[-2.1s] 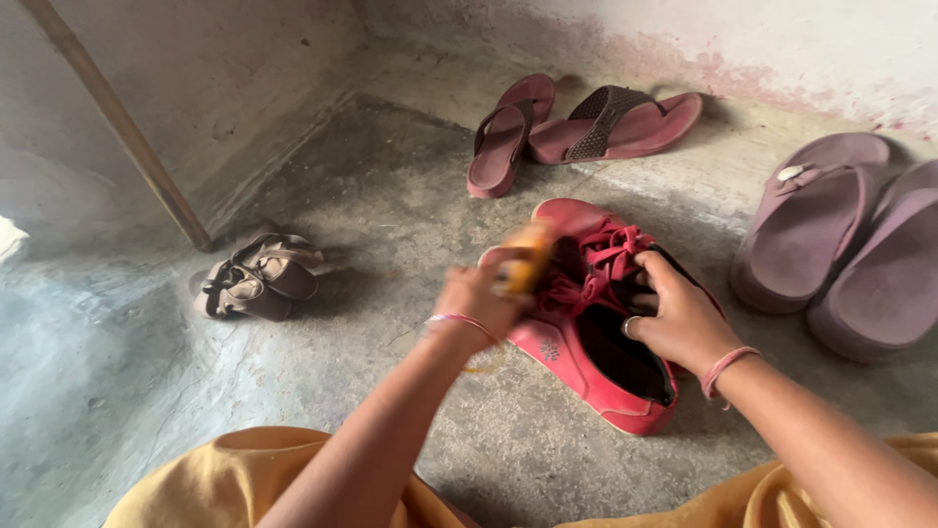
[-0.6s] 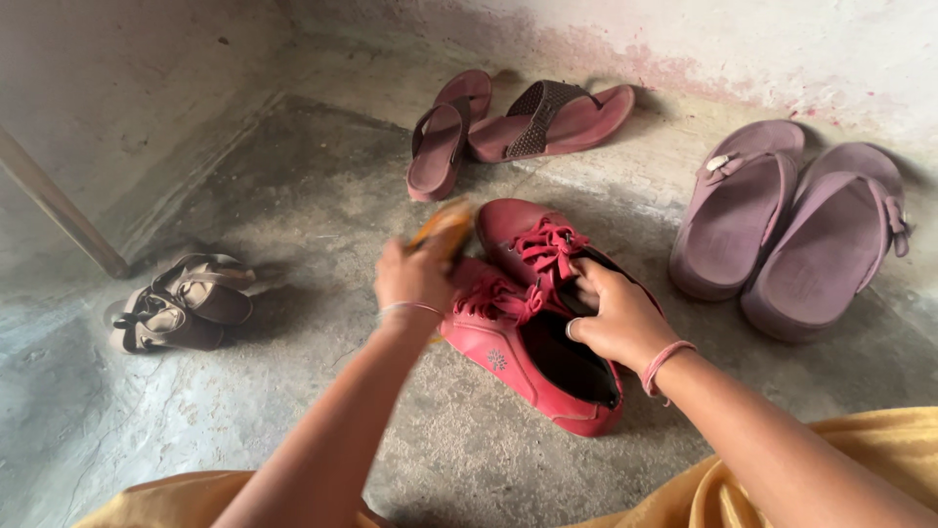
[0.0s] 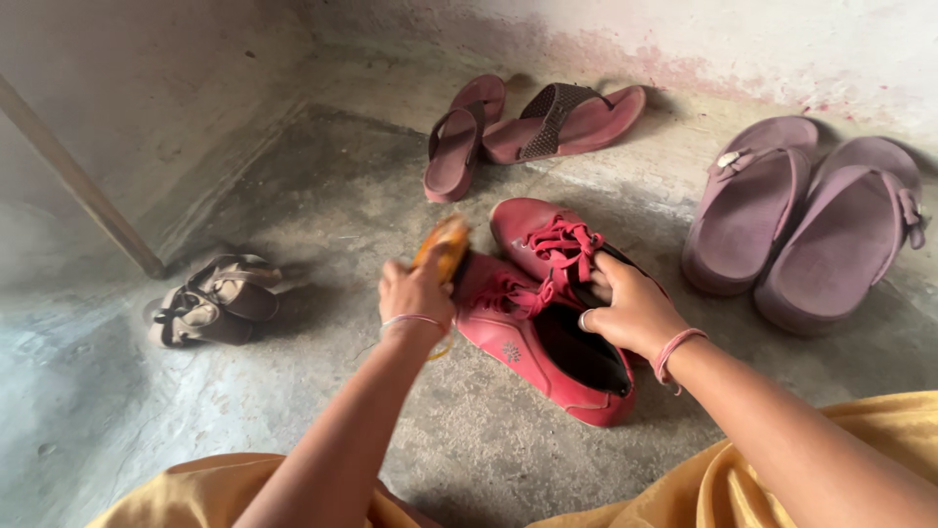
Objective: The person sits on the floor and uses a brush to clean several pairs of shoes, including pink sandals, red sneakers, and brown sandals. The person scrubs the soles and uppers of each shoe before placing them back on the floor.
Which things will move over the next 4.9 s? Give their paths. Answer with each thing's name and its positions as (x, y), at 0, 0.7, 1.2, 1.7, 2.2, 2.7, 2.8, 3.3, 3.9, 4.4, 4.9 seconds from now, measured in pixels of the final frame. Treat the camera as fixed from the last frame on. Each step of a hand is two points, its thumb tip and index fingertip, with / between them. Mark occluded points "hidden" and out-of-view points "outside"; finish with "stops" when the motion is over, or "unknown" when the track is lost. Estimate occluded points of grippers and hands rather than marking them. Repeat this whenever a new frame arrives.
orange shoe brush: (441, 255) (474, 284) (486, 270) (487, 278) (485, 282) (449, 285) (497, 281) (520, 279) (522, 269) (518, 259) (564, 233)
red lace-up sneaker: (539, 340) (558, 351) (555, 342) (558, 338) (558, 339) (551, 331) (549, 334) (553, 333) (558, 336) (556, 337) (546, 337)
red lace-up sneaker: (576, 265) (586, 270) (588, 262) (592, 258) (590, 261) (590, 258) (589, 259) (594, 259) (598, 260) (596, 259) (591, 262)
left hand: (452, 283)/(441, 239) (489, 336)/(446, 256) (521, 328)/(462, 245) (538, 335)/(500, 259) (535, 326)/(499, 254) (473, 315)/(452, 259) (523, 315)/(503, 263) (530, 319)/(520, 261) (522, 321)/(525, 259) (505, 308)/(521, 256) (528, 266)/(542, 238)
right hand: (584, 322)/(588, 253) (607, 312)/(594, 257) (614, 309)/(603, 250) (611, 305)/(607, 251) (599, 308)/(596, 259) (598, 312)/(602, 267) (594, 312)/(598, 266) (594, 313)/(588, 257) (598, 316)/(590, 260) (597, 316)/(584, 262) (586, 318)/(581, 275)

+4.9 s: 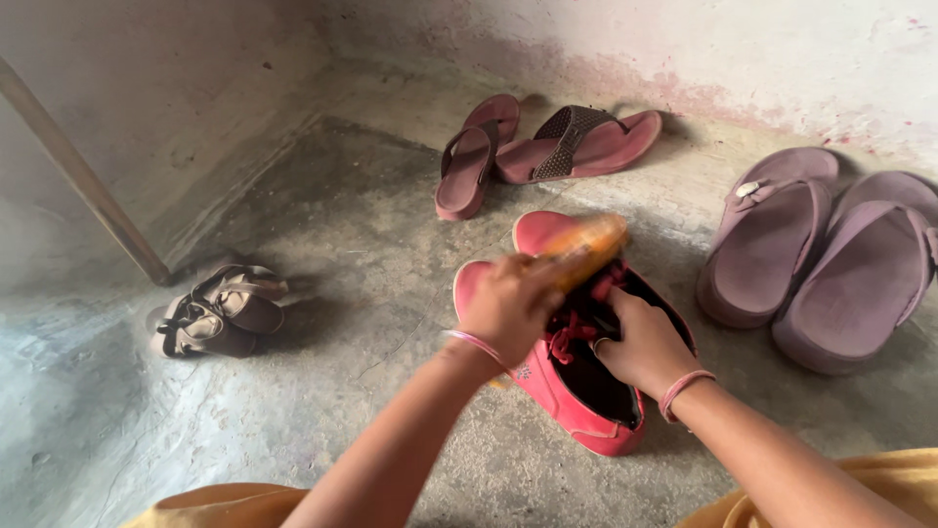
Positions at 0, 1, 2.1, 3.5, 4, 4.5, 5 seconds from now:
orange shoe brush: (580, 255) (504, 265) (517, 288) (475, 317) (489, 306) (505, 303) (504, 281)
left hand: (541, 287)/(557, 259) (497, 298)/(509, 255) (516, 332)/(478, 263) (527, 360)/(426, 281) (536, 349)/(453, 254) (543, 356)/(487, 266) (513, 316)/(511, 267)
right hand: (599, 343)/(595, 297) (595, 338)/(587, 293) (610, 337)/(591, 290) (612, 335)/(599, 296) (608, 335)/(594, 293) (603, 336)/(588, 282) (613, 333)/(581, 285)

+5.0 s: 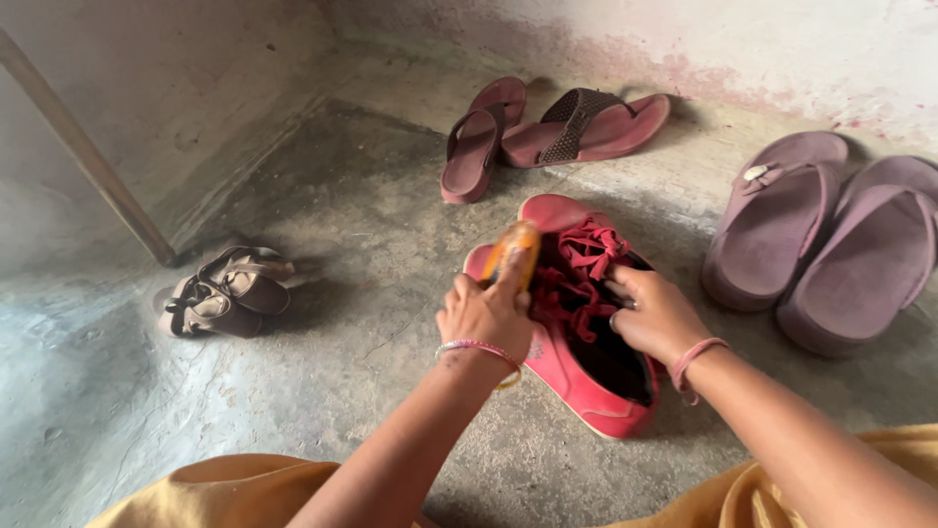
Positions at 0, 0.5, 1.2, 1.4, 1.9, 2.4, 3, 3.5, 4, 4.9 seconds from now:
orange shoe brush: (511, 265) (514, 255) (538, 250) (491, 250) (492, 252) (511, 252) (580, 255) (514, 260) (524, 282) (517, 277)
red lace-up sneaker: (572, 349) (587, 374) (592, 374) (585, 370) (583, 372) (582, 370) (583, 373) (590, 367) (588, 374) (583, 372)
red lace-up sneaker: (601, 264) (587, 282) (596, 273) (589, 270) (586, 272) (585, 271) (590, 274) (597, 270) (600, 279) (595, 278)
left hand: (520, 300)/(519, 252) (526, 292)/(516, 269) (529, 292)/(538, 247) (499, 299)/(505, 241) (507, 296)/(507, 240) (510, 294)/(521, 238) (543, 308)/(570, 253) (516, 282)/(503, 233) (526, 328)/(506, 268) (524, 326)/(500, 263)
right hand: (620, 318)/(588, 270) (628, 324)/(587, 303) (633, 321)/(599, 287) (619, 318)/(602, 255) (612, 325)/(598, 255) (609, 322)/(603, 253) (615, 317)/(616, 251) (605, 325)/(606, 244) (617, 364)/(583, 241) (622, 343)/(596, 237)

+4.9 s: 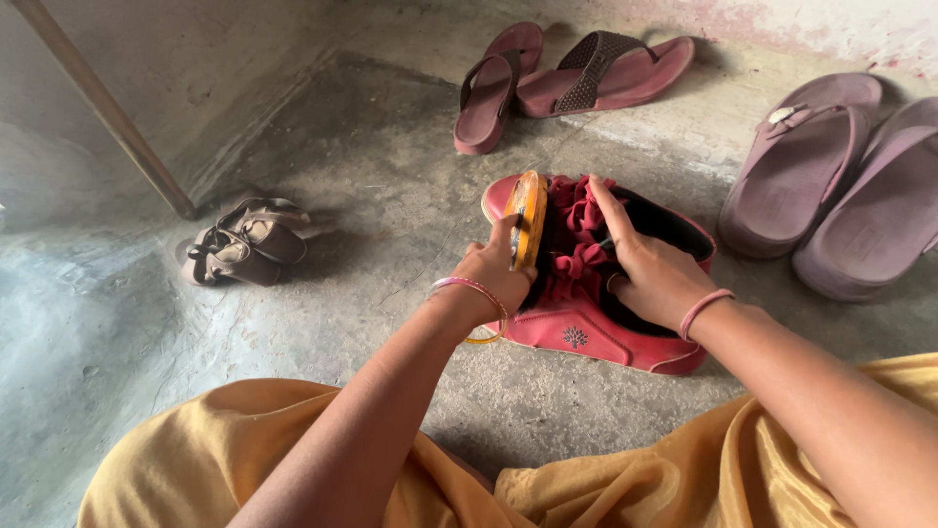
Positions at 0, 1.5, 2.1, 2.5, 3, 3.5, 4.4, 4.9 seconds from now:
orange shoe brush: (526, 224) (513, 222) (471, 175) (497, 211) (555, 196) (474, 167) (571, 186) (505, 198)
red lace-up sneaker: (589, 314) (581, 308) (575, 303) (574, 306) (571, 307) (568, 306) (571, 307) (575, 308)
left hand: (533, 271)/(509, 212) (527, 263)/(504, 209) (489, 198)/(455, 175) (499, 243)/(493, 196) (543, 238)/(541, 188) (474, 193)/(448, 163) (553, 231)/(563, 184) (509, 229)/(477, 200)
right hand: (628, 286)/(604, 182) (610, 278)/(645, 163) (609, 275)/(644, 157) (604, 273)/(637, 158) (603, 274)/(637, 159) (600, 276)/(635, 168) (602, 279)/(640, 167) (601, 280)/(634, 161)

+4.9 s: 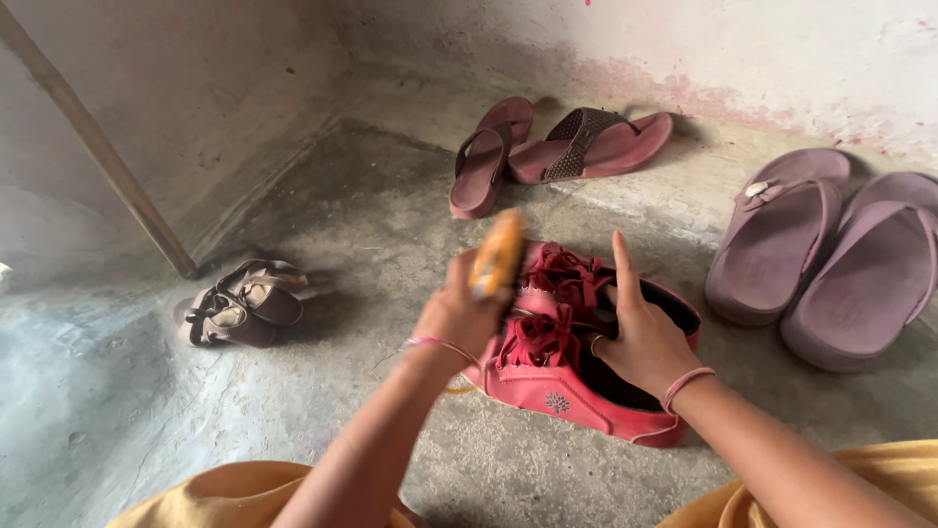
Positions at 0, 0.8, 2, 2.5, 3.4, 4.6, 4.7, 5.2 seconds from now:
orange shoe brush: (498, 261) (516, 289) (468, 313) (499, 317) (480, 290) (528, 310) (522, 309) (530, 327)
red lace-up sneaker: (570, 377) (568, 378) (570, 381) (593, 392) (587, 356) (595, 366) (587, 364) (597, 368)
red lace-up sneaker: (591, 289) (596, 289) (598, 287) (600, 286) (630, 273) stops
left hand: (502, 293)/(471, 262) (516, 344)/(487, 286) (480, 377)/(432, 279) (508, 380)/(459, 270) (527, 318)/(457, 262) (561, 364)/(503, 271) (554, 355)/(490, 269) (566, 386)/(490, 285)
right hand: (596, 346)/(626, 231) (603, 338)/(640, 224) (604, 355)/(614, 232) (626, 350)/(623, 236) (624, 323)/(666, 223) (622, 331)/(641, 241) (621, 331)/(647, 257) (638, 357)/(658, 319)

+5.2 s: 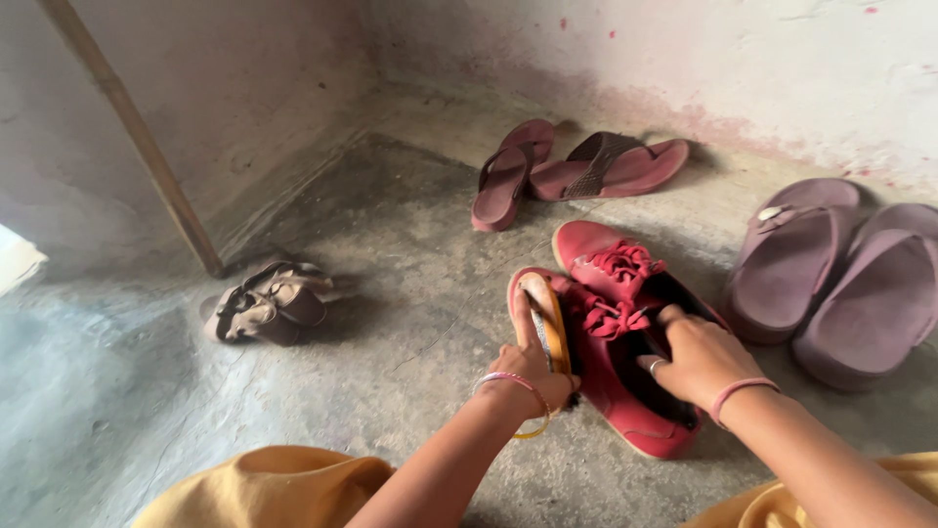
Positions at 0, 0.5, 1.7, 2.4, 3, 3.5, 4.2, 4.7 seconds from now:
orange shoe brush: (547, 330) (558, 312) (597, 331) (608, 336) (547, 301) (593, 282) (581, 273) (597, 284)
red lace-up sneaker: (616, 364) (625, 336) (664, 294) (639, 287) (639, 287) (636, 263) (644, 270) (673, 291)
red lace-up sneaker: (636, 286) (653, 267) (724, 250) (711, 289) (709, 285) (702, 268) (712, 247) (742, 264)
purple platform flip-flop: (788, 261) (788, 261) (788, 261) (788, 261) (788, 261) (788, 261) (788, 261) (845, 287)
purple platform flip-flop: (874, 296) (874, 296) (874, 296) (874, 296) (874, 296) (874, 296) (874, 296) outside
left hand: (579, 385)/(509, 289) (590, 342)/(504, 265) (599, 340)/(539, 308) (622, 365)/(590, 349) (569, 326)/(536, 318) (638, 319)/(571, 306) (613, 323)/(562, 299) (622, 334)/(575, 307)
right hand: (646, 362)/(665, 328) (664, 318)/(677, 315) (708, 300)/(733, 285) (679, 368)/(698, 318) (682, 354)/(670, 312) (675, 340)/(675, 331) (708, 302)/(691, 288) (747, 317)/(733, 302)

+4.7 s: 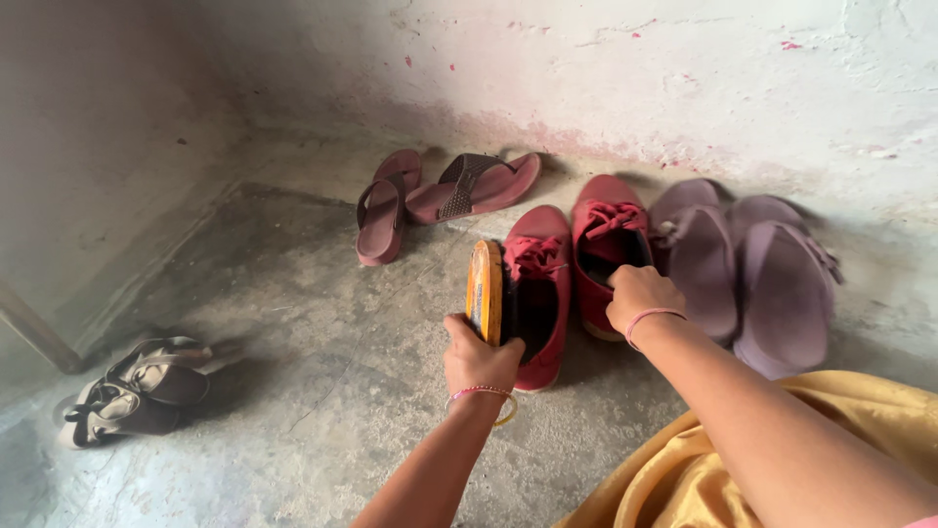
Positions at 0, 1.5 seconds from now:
orange shoe brush: (485, 298) (503, 190)
red lace-up sneaker: (535, 296) (579, 242)
red lace-up sneaker: (613, 255) (667, 247)
purple platform flip-flop: (695, 261) (745, 275)
purple platform flip-flop: (784, 287) (780, 373)
left hand: (515, 341)/(470, 323) (498, 231)/(472, 190)
right hand: (624, 302)/(613, 290) (558, 273)/(597, 217)

